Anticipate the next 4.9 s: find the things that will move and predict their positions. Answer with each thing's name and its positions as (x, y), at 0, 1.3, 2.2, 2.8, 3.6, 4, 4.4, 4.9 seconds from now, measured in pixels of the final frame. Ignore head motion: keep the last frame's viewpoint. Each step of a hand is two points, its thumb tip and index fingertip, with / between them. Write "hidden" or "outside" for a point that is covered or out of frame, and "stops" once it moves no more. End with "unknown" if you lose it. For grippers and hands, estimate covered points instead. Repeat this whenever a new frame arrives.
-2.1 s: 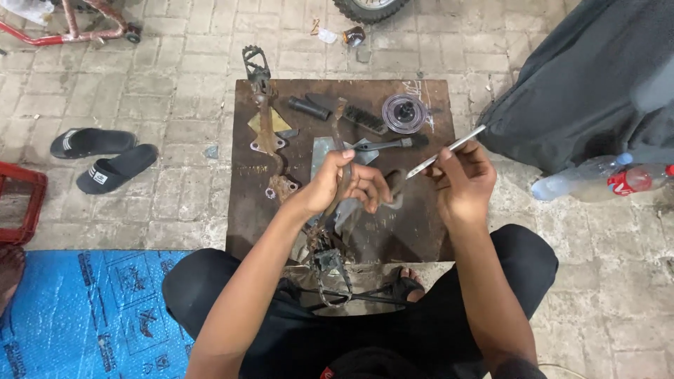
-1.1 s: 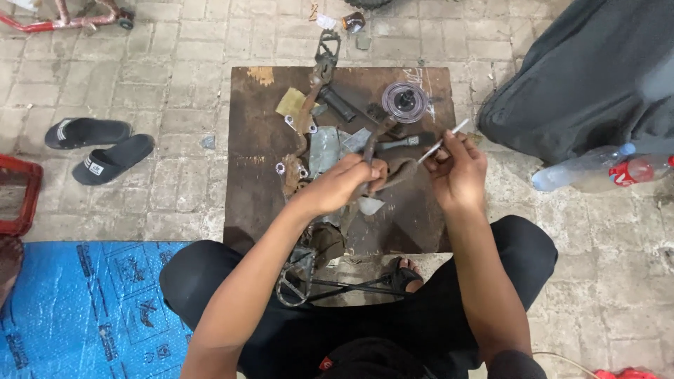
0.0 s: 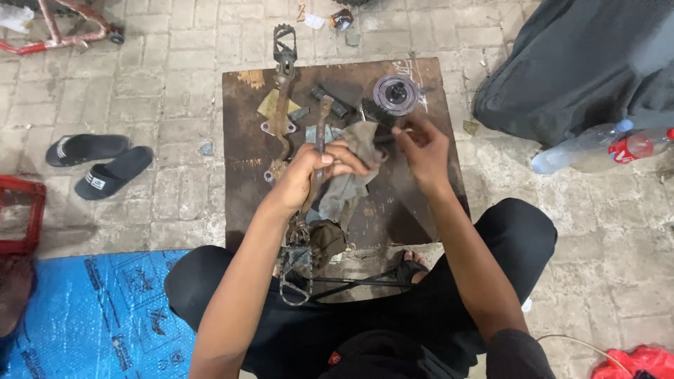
rusty motorcycle footpeg bar with brake lever: (309, 197) (318, 194) (303, 195) (316, 189) (318, 185) (322, 185) stops
dirty grey rag: (350, 168) (377, 198) (378, 166) stops
small dark piece of sandpaper: hidden hidden hidden (349, 192) (333, 198) (333, 198) (331, 197) (336, 190)
left hand: (329, 160)/(365, 168) (320, 150)/(348, 140) (301, 99)/(295, 87) (313, 80)/(310, 87) (311, 72)/(303, 102) (326, 81)/(301, 101) (327, 86)/(299, 103) (332, 86)/(306, 105)
right hand: (396, 133)/(403, 123) (399, 166)/(409, 158) (333, 234)/(351, 231) (348, 198)/(354, 186) (329, 201)/(333, 198) (328, 202)/(338, 201) (323, 200)/(335, 201) (329, 184)/(343, 191)

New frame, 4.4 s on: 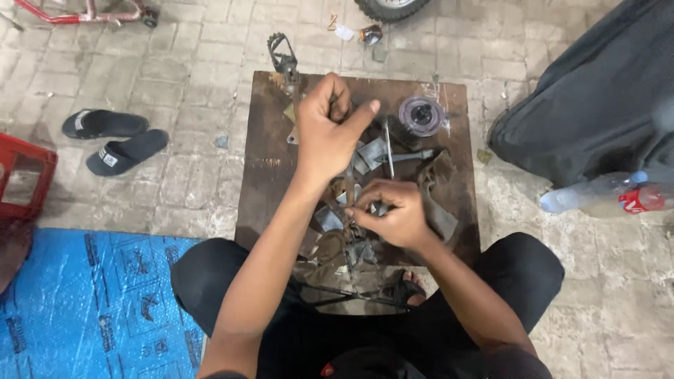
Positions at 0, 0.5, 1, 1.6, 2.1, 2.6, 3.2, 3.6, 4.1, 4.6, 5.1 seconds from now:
small dark piece of sandpaper: (355, 207) (362, 201) (376, 213) (380, 207) (363, 210) (370, 191) (362, 207) (362, 205) (366, 215) (363, 212) (368, 217)
left hand: (371, 99)/(342, 112) (376, 101)/(349, 115) (378, 96)/(351, 111) (378, 97)/(354, 112) (383, 106)/(354, 113) (378, 107)/(351, 114) (375, 111)/(347, 118) (373, 109)/(347, 116) (378, 108)/(349, 116) (377, 107)/(348, 116) (378, 102)/(354, 115)
right hand: (347, 208)/(359, 211) (355, 194)/(369, 203) (352, 198)/(362, 213) (351, 190)/(366, 202) (357, 214)/(366, 209) (363, 196)/(376, 191) (355, 215)/(365, 209) (355, 208)/(369, 206) (358, 221)/(371, 219) (354, 217)/(365, 215) (353, 221)/(372, 223)

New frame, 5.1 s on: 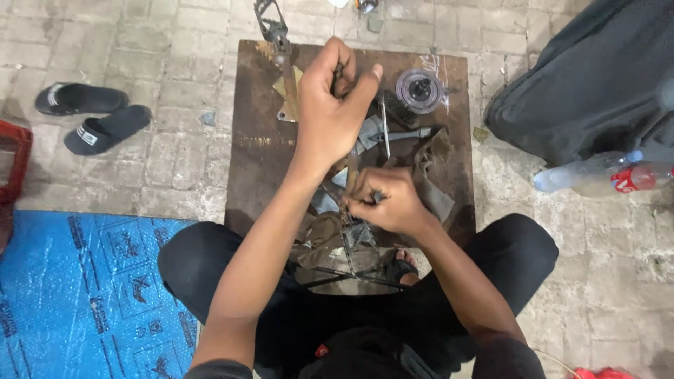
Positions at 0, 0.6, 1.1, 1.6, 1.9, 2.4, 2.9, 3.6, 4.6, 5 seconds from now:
small dark piece of sandpaper: (363, 198) (361, 194) (360, 201) (358, 195) (352, 192) (349, 196) (352, 190) (351, 192) (359, 199) (364, 203)
left hand: (377, 73)/(349, 87) (374, 68)/(350, 83) (372, 71)/(346, 87) (368, 60)/(345, 87) (364, 67)/(341, 85) (361, 66)/(337, 85) (359, 69)/(338, 87) (355, 69)/(332, 88) (356, 70)/(338, 85) (361, 70)/(341, 86)
right hand: (348, 202)/(367, 204) (347, 193)/(362, 196) (346, 203)/(357, 204) (349, 194)/(362, 200) (347, 199)/(360, 195) (346, 205)/(351, 201) (347, 201)/(350, 192) (347, 202)/(348, 196) (373, 182)/(385, 183) (341, 204)/(350, 202)

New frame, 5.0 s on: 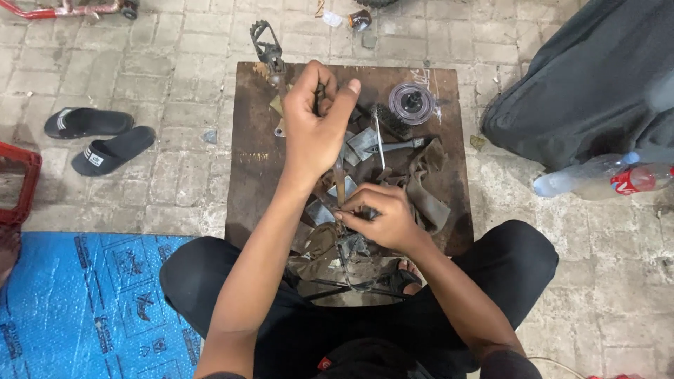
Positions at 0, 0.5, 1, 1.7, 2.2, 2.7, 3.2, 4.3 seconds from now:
rusty motorcycle footpeg bar with brake lever: (340, 185) (342, 185) (351, 189) (356, 184) (346, 192) (344, 195) (349, 189) (351, 184)
small dark piece of sandpaper: (361, 213) (358, 210) (359, 211) (367, 205) (375, 204) (375, 204) (372, 197) (364, 192)
left hand: (352, 88)/(334, 103) (360, 88)/(339, 103) (367, 100)/(363, 88) (371, 108)/(360, 101) (384, 108)/(363, 99) (385, 99)/(366, 92) (375, 89)/(364, 88) (373, 97)/(355, 96)
right hand: (339, 215)/(348, 213) (342, 206)/(359, 211) (345, 212)/(359, 212) (351, 205)/(366, 210) (362, 190)/(372, 198) (352, 188)/(373, 208) (347, 183)/(370, 198) (348, 192)/(360, 191)

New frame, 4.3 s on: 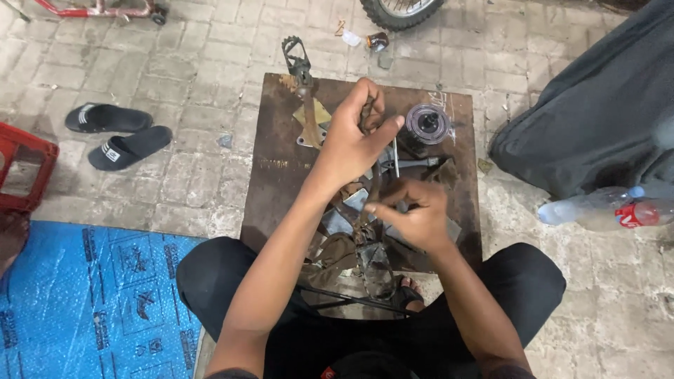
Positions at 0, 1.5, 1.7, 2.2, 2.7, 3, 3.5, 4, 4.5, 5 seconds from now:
small dark piece of sandpaper: (381, 203) (385, 205) (384, 211) (380, 212) (383, 210) (382, 210) (394, 196) (379, 213) stops
right hand: (365, 202)/(377, 202) (368, 209)/(375, 206) (363, 216)/(369, 217) (358, 218)/(367, 217) (366, 215)/(363, 216) (364, 213)/(362, 211) (377, 200)/(380, 201) (360, 218)/(371, 212) (361, 213)/(367, 205) (360, 212)/(365, 210)

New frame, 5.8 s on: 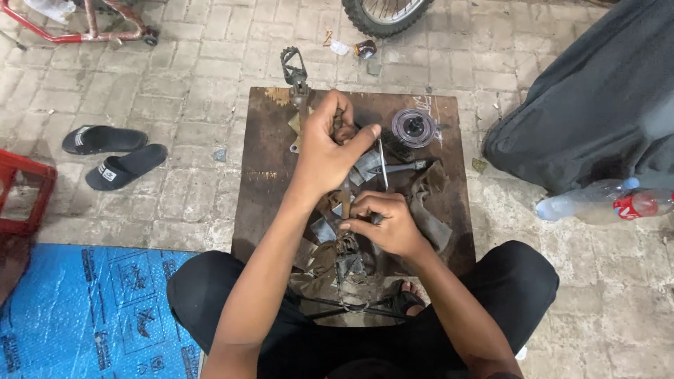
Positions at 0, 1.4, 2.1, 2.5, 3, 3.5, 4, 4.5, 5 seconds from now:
small dark piece of sandpaper: (368, 219) (367, 205) (379, 205) (378, 205) (369, 214) (360, 213) (360, 210) (363, 214) (363, 215)
right hand: (340, 224)/(352, 220) (347, 209)/(366, 210) (351, 199)/(367, 204) (348, 197)/(365, 203) (342, 207)/(348, 206) (339, 206)/(345, 198) (343, 206)/(349, 206) stops

